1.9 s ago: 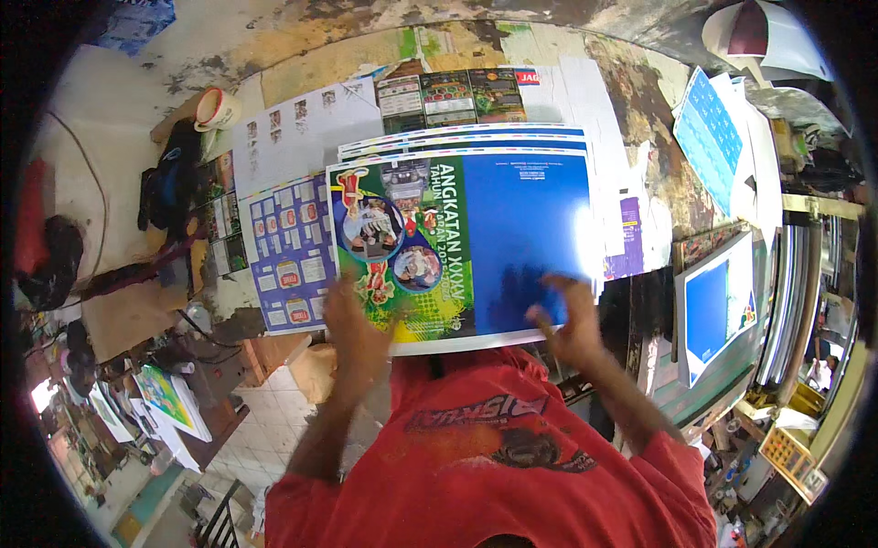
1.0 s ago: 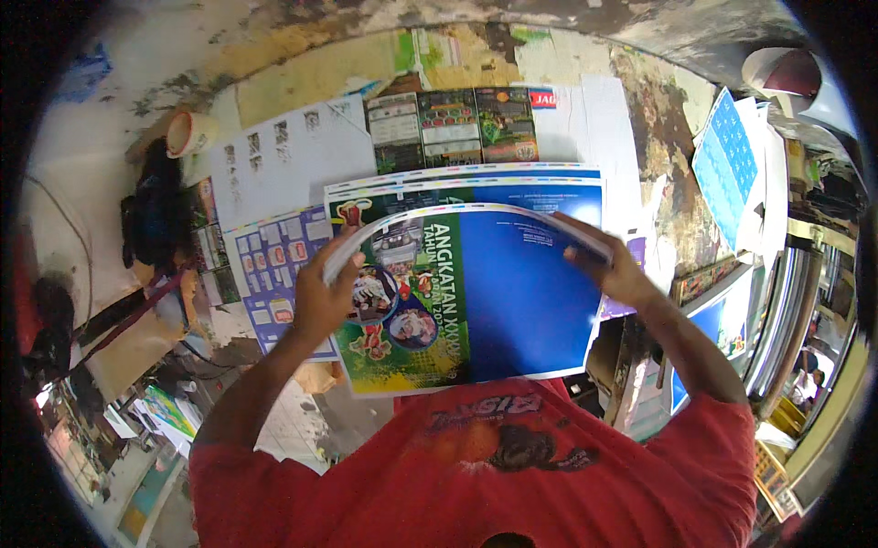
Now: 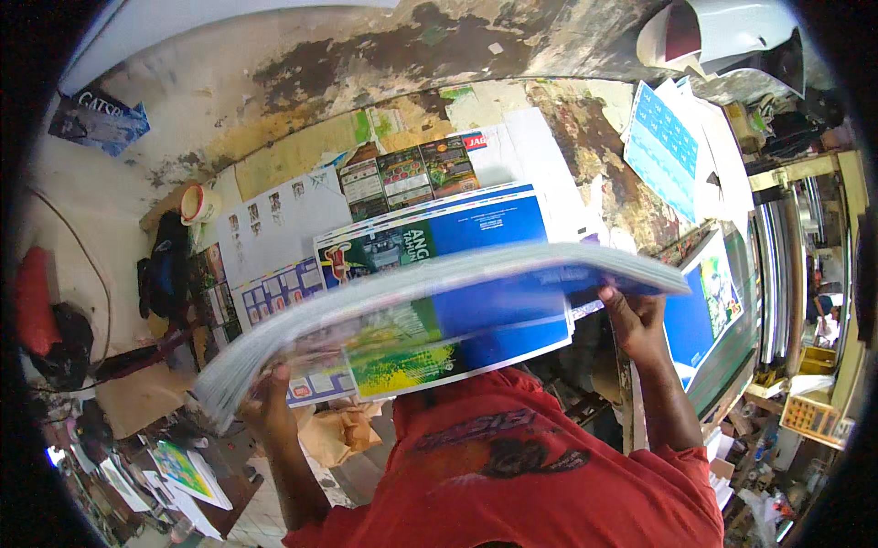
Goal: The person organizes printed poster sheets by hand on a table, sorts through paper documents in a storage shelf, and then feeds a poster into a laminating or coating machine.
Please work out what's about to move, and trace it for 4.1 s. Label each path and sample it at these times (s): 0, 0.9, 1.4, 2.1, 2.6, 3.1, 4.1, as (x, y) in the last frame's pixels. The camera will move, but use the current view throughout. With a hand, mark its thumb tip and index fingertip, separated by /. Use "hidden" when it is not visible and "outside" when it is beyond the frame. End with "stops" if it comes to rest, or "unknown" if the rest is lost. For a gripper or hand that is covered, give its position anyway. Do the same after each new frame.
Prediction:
first stack of blue-green posters: (439, 301) (587, 129) stops
second stack of blue-green posters: (439, 240) (439, 240) (447, 295) (448, 294) (440, 265) (443, 293) (454, 338)
left hand: (277, 367)/(259, 353) (540, 120)/(513, 125) (326, 285)/(300, 291) (310, 255)/(321, 249) (379, 277)/(364, 246) (348, 323)/(338, 320) (442, 392)/(441, 379)
right hand: (604, 288)/(606, 268) (646, 112)/(648, 121) (534, 208)/(539, 198) (584, 219)/(563, 192) (512, 264)/(505, 213) (550, 283)/(552, 274) (579, 341)/(575, 329)

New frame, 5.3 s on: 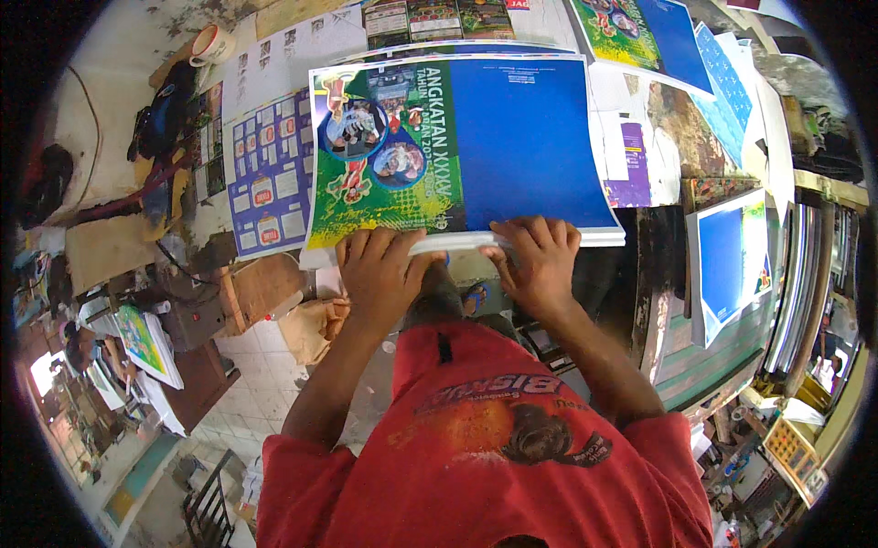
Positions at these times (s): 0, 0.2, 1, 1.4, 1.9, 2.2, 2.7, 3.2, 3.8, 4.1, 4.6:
second stack of blue-green posters: (460, 148) (459, 163) (659, 25) (640, 36) (650, 31) stops
third stack of blue-green posters: (453, 49) (453, 49) (453, 49) (453, 49) (455, 133) (478, 145) (487, 130) (459, 71) (464, 140) (467, 132) (480, 143)
left hand: (436, 260)/(416, 230) (352, 257)/(315, 233) (599, 67)/(581, 65) (594, 83)/(582, 37) (322, 119)/(309, 122) (387, 89)/(360, 87) (377, 67)/(385, 74) (414, 130)/(375, 78) (344, 246)/(342, 242) (341, 252)/(335, 244) (447, 233)/(444, 212)
right hand: (495, 249)/(506, 228) (595, 245)/(609, 242) (744, 107)/(737, 106) (700, 115)/(711, 81) (560, 74)/(567, 71) (598, 85)/(604, 92) (650, 95)/(634, 91) (545, 125)/(547, 64) (599, 228)/(598, 226) (612, 232)/(609, 225) (618, 211)/(613, 205)

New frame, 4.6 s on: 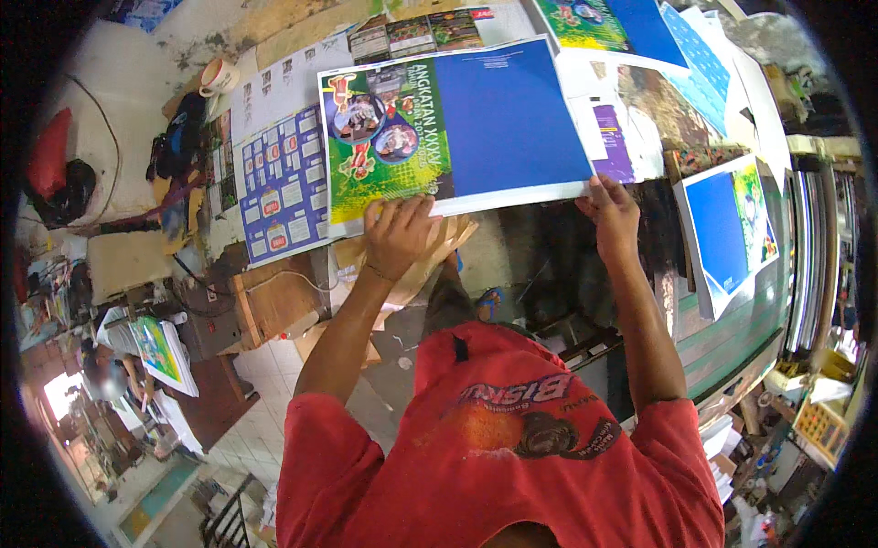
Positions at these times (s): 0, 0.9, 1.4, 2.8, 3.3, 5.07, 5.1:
third stack of blue-green posters: (450, 130) (444, 120) (443, 156) (590, 23) (625, 23) (726, 225) (726, 225)
left hand: (435, 221)/(430, 200) (438, 196)/(421, 195) (340, 249)/(338, 244) outside outside (719, 166)/(701, 149) (707, 170)/(687, 157)
right hand: (594, 180)/(591, 179) (473, 193)/(488, 185) (575, 211)/(581, 215) outside/(628, 6) (702, 60)/(711, 51) (750, 339)/(729, 331) (757, 348)/(737, 337)

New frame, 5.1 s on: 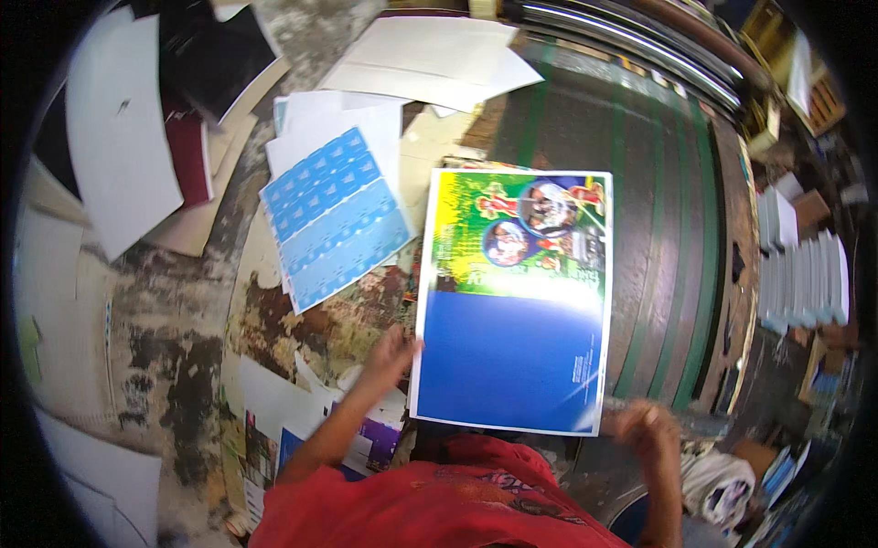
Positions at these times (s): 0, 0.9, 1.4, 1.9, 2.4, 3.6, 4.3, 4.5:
fourth stack of blue-green posters: (336, 488) (336, 488) (344, 478) (351, 478) (326, 491) (336, 488) (313, 510) (308, 505)
left hand: (417, 344)/(408, 329) (481, 414)/(500, 397) (292, 514)/(288, 516) (302, 502)/(304, 507) (285, 516)/(287, 505) outside (353, 536)/(339, 535) (343, 538)/(329, 538)
right hand: (650, 418)/(628, 407) (487, 149)/(516, 158) (299, 389)/(304, 374) (307, 415)/(309, 401) (293, 440)/(301, 431) (392, 484)/(396, 470) (356, 529)/(333, 521) (350, 522)/(333, 516)

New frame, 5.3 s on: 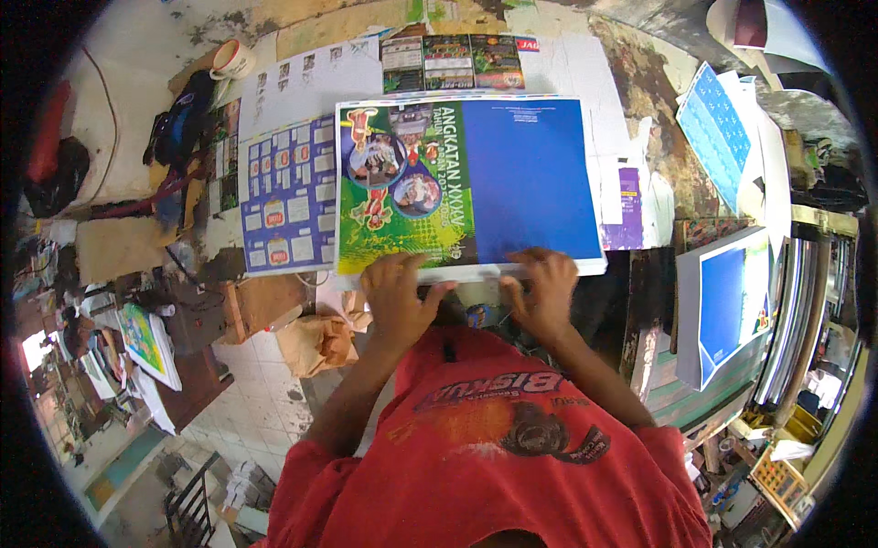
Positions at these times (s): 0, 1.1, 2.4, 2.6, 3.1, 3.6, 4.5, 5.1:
fourth stack of blue-green posters: (469, 185) (603, 71) stops
fifth stack of blue-green posters: hidden (462, 180) (386, 189) (390, 191) (395, 200) (387, 197) (384, 183) (376, 186)
left hand: (446, 279)/(411, 253) (369, 128)/(335, 129) (329, 201)/(302, 165) (310, 190)/(291, 172) (327, 324)/(321, 310) (400, 287)/(394, 270) (387, 266)/(376, 262) (249, 291)/(238, 269)
right hand: (513, 273)/(529, 257) (616, 147)/(623, 143) (454, 167)/(440, 110) (459, 145)/(452, 101) (540, 243)/(533, 235) (451, 276)/(445, 252) (432, 254)/(435, 242) (486, 170)/(500, 182)

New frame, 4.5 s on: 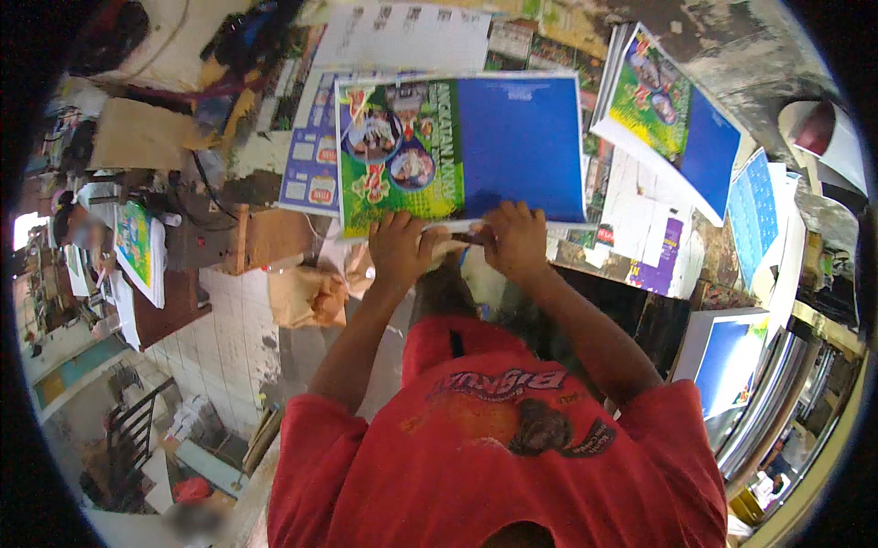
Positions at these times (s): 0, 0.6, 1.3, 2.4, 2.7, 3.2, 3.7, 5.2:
fifth stack of blue-green posters: (460, 151) (454, 151) (675, 118) (703, 125) (712, 121) (844, 259) (726, 365) (708, 368)
large off-white sheet: (787, 260) (787, 260) (787, 260) (787, 260) hidden hidden hidden (755, 251)
left hand: (435, 234)/(424, 226) (288, 214)/(280, 187) (597, 76)/(566, 52) (594, 35)/(579, 12) (610, 34)/(591, 14) (714, 28)/(707, 29) (731, 330)/(740, 301) (761, 234)/(755, 225)
right hand: (484, 235)/(491, 225) (557, 173)/(560, 189) (727, 164)/(731, 171) (765, 198)/(772, 186) (740, 129)/(782, 94) (829, 305)/(831, 311) (714, 405)/(698, 408) (711, 410)/(696, 413)

